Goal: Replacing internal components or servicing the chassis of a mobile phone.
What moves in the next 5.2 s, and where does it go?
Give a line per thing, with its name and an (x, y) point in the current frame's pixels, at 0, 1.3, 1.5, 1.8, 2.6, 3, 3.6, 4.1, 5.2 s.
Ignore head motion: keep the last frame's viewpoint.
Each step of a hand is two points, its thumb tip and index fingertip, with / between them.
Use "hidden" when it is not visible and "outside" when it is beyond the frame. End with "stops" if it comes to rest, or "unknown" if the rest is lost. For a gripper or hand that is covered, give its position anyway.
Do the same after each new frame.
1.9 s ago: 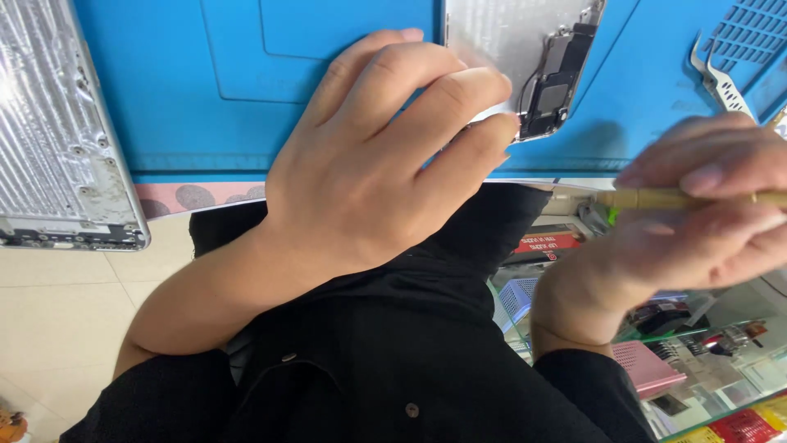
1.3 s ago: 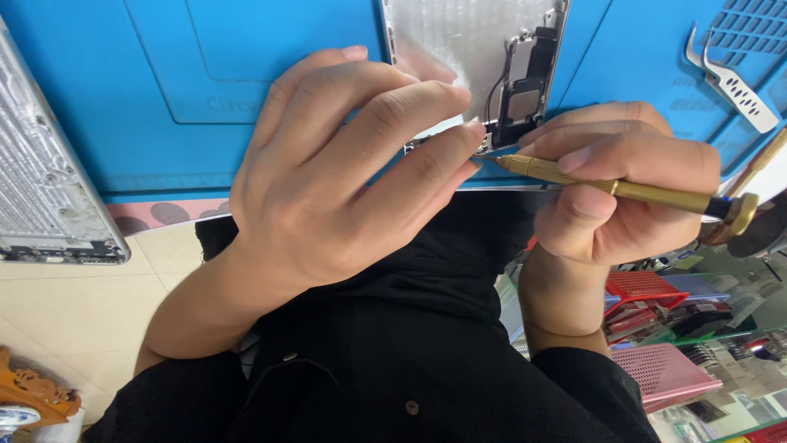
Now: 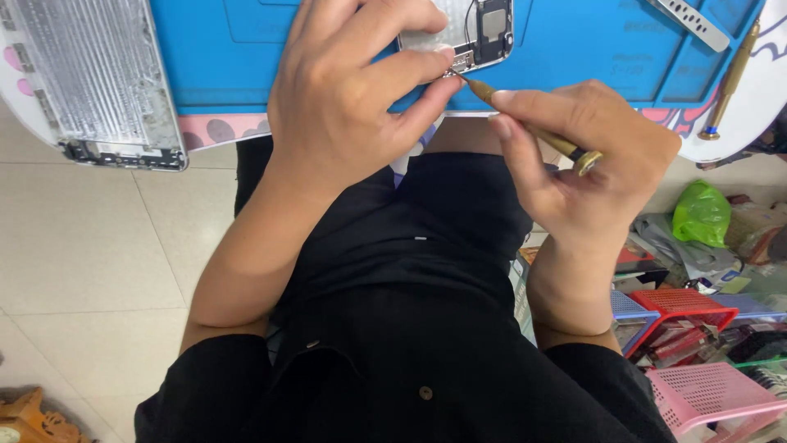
gold precision screwdriver: (531, 123) (563, 89) (584, 67) (575, 59) (557, 84) (558, 87) (548, 82) (553, 77) (550, 88)
silver phone housing with black speaker: (465, 22) (450, 24) (451, 23) (450, 20) outside outside outside (450, 3) (461, 3)
small metal bracket: hidden hidden hidden hidden hidden hidden (439, 51) (335, 8) hidden
left hand: (434, 86)/(436, 68) (434, 84)/(432, 59) (437, 87)/(445, 55) (440, 84)/(448, 73) (437, 78)/(438, 56) (431, 56)/(419, 37) (432, 48)/(410, 48) (312, 20)/(310, 23) (450, 58)/(438, 67)
right hand: (500, 110)/(508, 101) (554, 79)/(566, 72) (579, 52)/(592, 46) (571, 60)/(582, 41) (547, 78)/(562, 64) (549, 82)/(564, 63) (534, 76)/(553, 59) (541, 68)/(555, 63) (540, 76)/(552, 66)

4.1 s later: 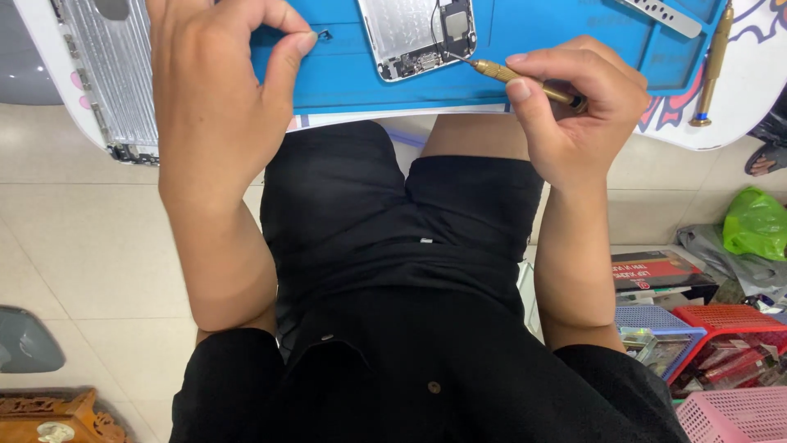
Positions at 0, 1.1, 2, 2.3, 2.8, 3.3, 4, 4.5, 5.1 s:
gold precision screwdriver: (523, 81) (522, 92) (522, 89) (523, 89) (514, 97) (497, 99) (542, 94) (577, 51) (556, 73)
left hand: (297, 45)/(296, 48) (421, 70)/(410, 78) unknown
right hand: (510, 74)/(523, 68) (512, 81)/(521, 72) (513, 77)/(521, 73) (514, 79)/(521, 71) (500, 94)/(514, 80) (490, 102)/(510, 80) (518, 92)/(540, 81) (603, 61)/(578, 42) (563, 81)/(551, 61)

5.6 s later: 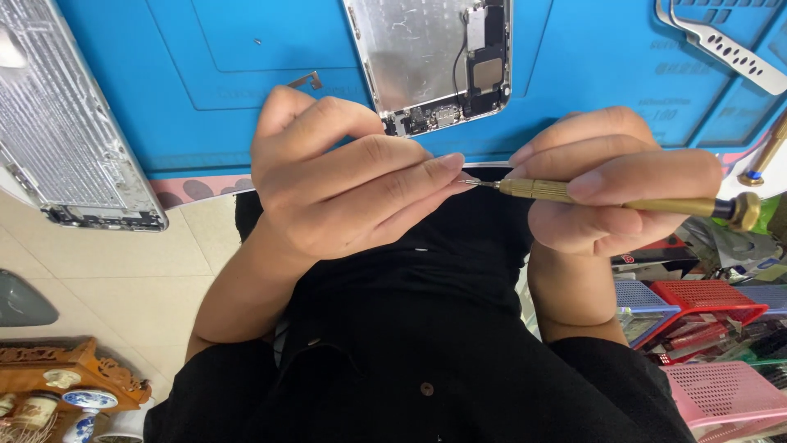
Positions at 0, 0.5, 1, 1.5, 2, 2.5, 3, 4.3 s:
gold precision screwdriver: (615, 198) (606, 198) (598, 200) (598, 204) (633, 207) (629, 194) (618, 178) (636, 178)
silver phone housing with black speaker: (430, 49) (430, 49) (430, 49) (430, 49) (430, 49) (430, 49) (430, 49) (439, 65)
small metal bracket: (305, 80) (305, 80) (305, 80) (305, 80) (305, 80) (320, 101) (317, 90) hidden
left hand: (474, 184)/(458, 160) (471, 175)/(455, 161) (471, 167)/(452, 166) (477, 193)/(450, 165) (301, 153)/(274, 161) (318, 118)/(296, 139) (312, 117)/(290, 123) (422, 171)/(428, 157)
right hand: (611, 221)/(603, 172) (598, 229)/(596, 166) (597, 237)/(591, 184) (601, 237)/(592, 181) (653, 247)/(631, 182) (643, 220)/(619, 167) (631, 193)/(607, 152) (643, 201)/(616, 148)

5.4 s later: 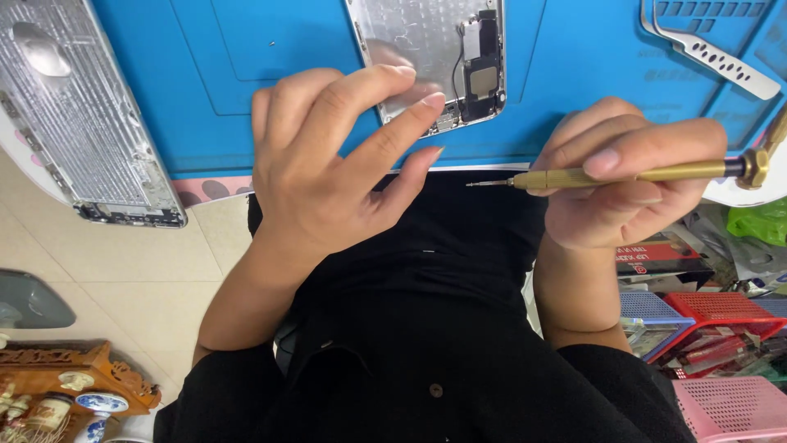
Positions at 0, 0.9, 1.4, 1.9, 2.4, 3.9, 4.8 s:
gold precision screwdriver: (621, 175) (615, 167) (611, 176) (520, 143) (517, 133) (521, 125) (651, 123)
left hand: (416, 153)/(434, 108) (430, 121)/(452, 100) (421, 154)/(429, 109) (417, 141)/(427, 132) (424, 138)/(426, 115) (423, 125)/(436, 96) (417, 123)/(425, 116)
right hand: (641, 203)/(621, 154) (634, 192)/(614, 144) (577, 167)/(632, 144) (474, 194)/(489, 150) (464, 191)/(491, 160) (466, 182)/(493, 153) (689, 126)/(625, 107)

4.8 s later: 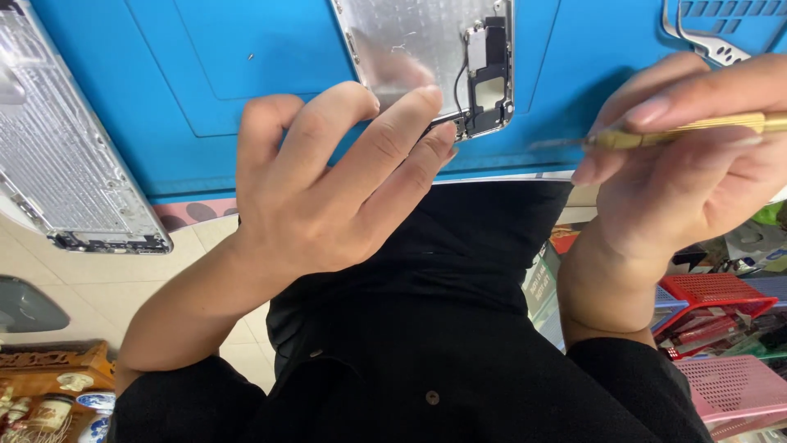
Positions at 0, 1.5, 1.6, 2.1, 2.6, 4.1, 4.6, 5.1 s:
gold precision screwdriver: (689, 130) (572, 208) (571, 210) (580, 188) (586, 162) (493, 187) (486, 206) (534, 205)
silver phone housing with black speaker: (428, 52) (434, 37) (435, 34) (442, 47) (440, 72) (448, 101) (438, 97) (422, 96)
left hand: (424, 134)/(434, 126) (416, 129)/(429, 109) (413, 128)/(427, 108) (420, 135)/(417, 129) (410, 153)/(411, 140) (404, 167)/(397, 167) (409, 173)/(395, 175) (413, 190)/(422, 173)
right hand: (737, 139)/(655, 110) (492, 211)/(518, 142) (490, 213)/(512, 145) (475, 198)/(517, 135) (524, 176)/(571, 135) (504, 210)/(559, 221) (478, 203)/(529, 222) (525, 197)/(577, 209)

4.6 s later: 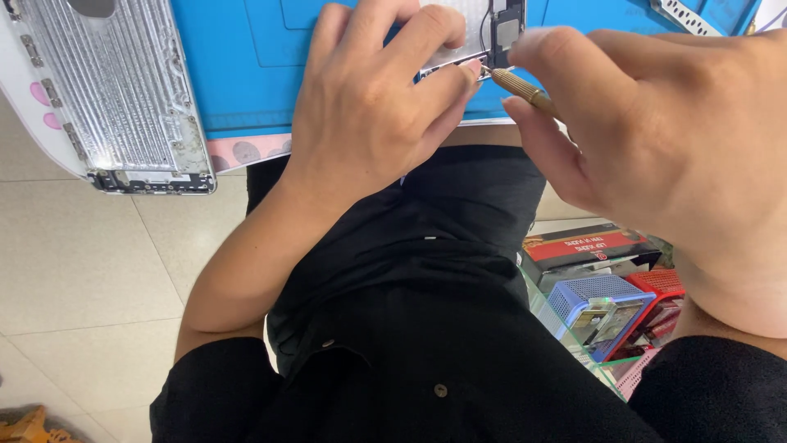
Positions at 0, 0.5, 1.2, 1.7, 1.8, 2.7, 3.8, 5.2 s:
gold precision screwdriver: (529, 94) (565, 93) (464, 90) (445, 45) (490, 21) (546, 4) (517, 39) (572, 24)
silver phone housing with black speaker: (477, 25) (466, 18) outside stops
left hand: (454, 88)/(442, 91) (459, 103)/(475, 71) (131, 128)/outside (289, 30)/outside (310, 27)/outside outside outside/(227, 39) (371, 236)/(331, 218)
right hand: (520, 96)/(567, 96) (558, 86)/(600, 90) (454, 89)/(466, 72) (434, 40)/(441, 26) (483, 18)/(486, 2) outside (526, 83)/(505, 52) (590, 62)/(573, 18)

